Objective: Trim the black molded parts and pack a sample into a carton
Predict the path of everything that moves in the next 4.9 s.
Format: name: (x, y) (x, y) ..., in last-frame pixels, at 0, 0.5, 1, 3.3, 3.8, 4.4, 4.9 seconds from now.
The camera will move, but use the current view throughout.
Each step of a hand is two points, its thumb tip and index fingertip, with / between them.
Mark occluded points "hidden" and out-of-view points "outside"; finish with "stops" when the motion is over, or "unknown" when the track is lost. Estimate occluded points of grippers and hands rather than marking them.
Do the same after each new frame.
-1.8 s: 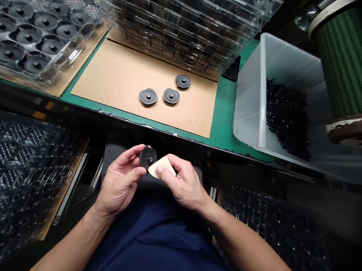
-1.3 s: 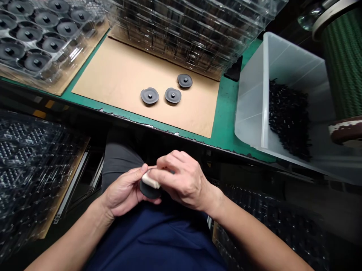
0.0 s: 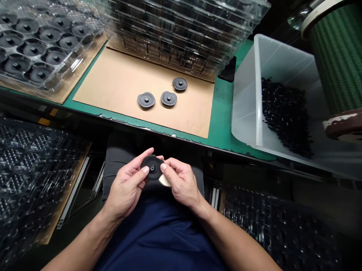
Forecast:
cream sanding sponge: (165, 180) (162, 190) hidden hidden hidden (193, 167) (171, 188)
black oval molded part: (152, 168) (150, 179) (151, 176) hidden hidden hidden hidden
black oval molded part: (146, 100) (146, 100) (146, 100) hidden hidden (171, 180) (156, 175)
left hand: (152, 164)/(153, 148) (157, 164)/(153, 162) (135, 189)/(151, 187) unknown
right hand: (160, 165)/(161, 176) (158, 175)/(163, 185) (166, 175)/(158, 166) unknown

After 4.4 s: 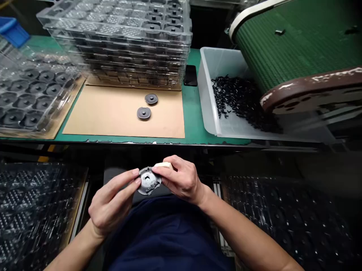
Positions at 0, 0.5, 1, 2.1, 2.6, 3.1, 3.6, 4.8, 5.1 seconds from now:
cream sanding sponge: (163, 166) (152, 189) (145, 176) (146, 177) (141, 172) (139, 175) (145, 173) (144, 175) (142, 174)
black oval molded part: (148, 181) (135, 180) (126, 178) (131, 179) (133, 183) (133, 185) (131, 181) (129, 174) (127, 174)
left hand: (131, 187)/(143, 183) (134, 188)/(135, 165) (129, 185)/(124, 163) (123, 177)/(130, 163) (126, 177)/(136, 166) (126, 176)/(141, 174) (124, 173)/(135, 166) (125, 176)/(125, 162) (122, 173)/(125, 162)
right hand: (159, 177)/(153, 170) (143, 175)/(148, 186) (142, 179)/(142, 181) (143, 177)/(148, 183) (143, 173)/(139, 173) (141, 178)/(136, 175) (143, 176)/(144, 180) (141, 175)/(145, 180) (140, 176)/(144, 180)

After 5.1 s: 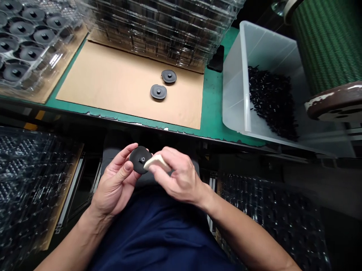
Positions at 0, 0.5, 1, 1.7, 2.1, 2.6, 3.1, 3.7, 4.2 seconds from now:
cream sanding sponge: (157, 162) (158, 166) (156, 167) (155, 162) (149, 173) (154, 161) (155, 155) (170, 143) (161, 174)
black oval molded part: (141, 160) (142, 164) (148, 179) (142, 155) (147, 183) (145, 158) (141, 161) (147, 165) (147, 163)
left hand: (135, 158)/(136, 144) (135, 158)/(140, 147) (142, 163)/(152, 167) (142, 164)/(134, 143) (143, 165)/(150, 174) (146, 169)/(138, 145) (138, 165)/(137, 146) (141, 164)/(144, 147) (155, 165)/(152, 147)
right hand: (155, 163)/(159, 169) (156, 167)/(158, 171) (154, 170)/(153, 167) (152, 163)/(158, 171) (149, 171)/(145, 169) (148, 163)/(156, 170) (152, 155)/(155, 159) (167, 145)/(163, 142) (155, 160)/(158, 175)

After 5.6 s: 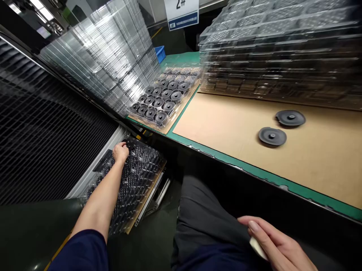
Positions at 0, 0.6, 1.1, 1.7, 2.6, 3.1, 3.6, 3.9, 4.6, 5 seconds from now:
cream sanding sponge: (259, 248) (284, 249) outside (317, 246) (339, 270) outside (316, 259) (327, 266) outside (305, 258)
black oval molded part: (272, 136) (272, 136) (312, 214) (276, 234) (281, 251) (273, 239) (275, 244) (274, 236) outside (272, 227)
left hand: (130, 142)/(127, 143) (266, 147)/(261, 128) (320, 229)/(334, 194) (298, 254)/(269, 207) (280, 237)/(277, 218) (273, 225)/(270, 211) (277, 228)/(275, 217) (272, 223)/(273, 211) (287, 239)/outside (281, 241)/(262, 205)
right hand: (248, 225)/(241, 221) (271, 241)/(263, 232) outside/(320, 263) (314, 241)/(296, 218) outside outside (324, 270)/(312, 269) (318, 265)/(308, 261) outside/(287, 253) (301, 257)/(295, 261)

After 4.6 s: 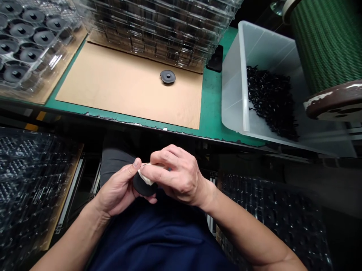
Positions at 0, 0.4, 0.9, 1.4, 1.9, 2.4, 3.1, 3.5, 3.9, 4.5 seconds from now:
cream sanding sponge: (145, 175) (154, 165) (158, 156) (146, 180) (157, 158) (161, 158) (160, 153) (155, 159) (148, 173) (162, 178)
black oval molded part: (145, 184) (141, 157) (146, 166) (149, 183) (147, 166) (145, 160) (143, 160) (144, 169) (148, 186) (148, 165)
left hand: (143, 159)/(156, 175) (138, 162)/(133, 145) (139, 158)/(146, 149) (145, 163)/(154, 167) (141, 159)/(148, 149) (140, 160)/(141, 145) (142, 169)/(135, 145) (138, 170)/(143, 153) (141, 180)/(153, 167) (148, 155)/(148, 146)
right hand: (152, 173)/(142, 168) (150, 165)/(151, 170) (156, 157)/(153, 159) (152, 173)/(144, 172) (156, 159)/(154, 162) (156, 161)/(159, 166) (155, 155)/(158, 159) (152, 161)/(156, 164) (146, 175)/(145, 172) (156, 163)/(155, 173)

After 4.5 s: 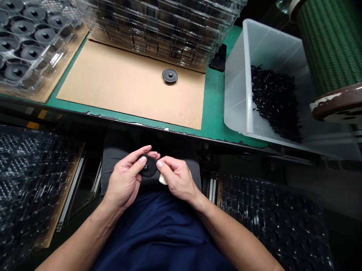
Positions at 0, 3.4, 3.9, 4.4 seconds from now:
cream sanding sponge: (163, 178) (193, 114) (178, 133) (161, 157)
black oval molded part: (170, 76) hidden (156, 141) (140, 158)
right hand: (157, 163)/(156, 174) (197, 115)/(194, 108) (165, 147)/(161, 148) (157, 154)/(156, 150)

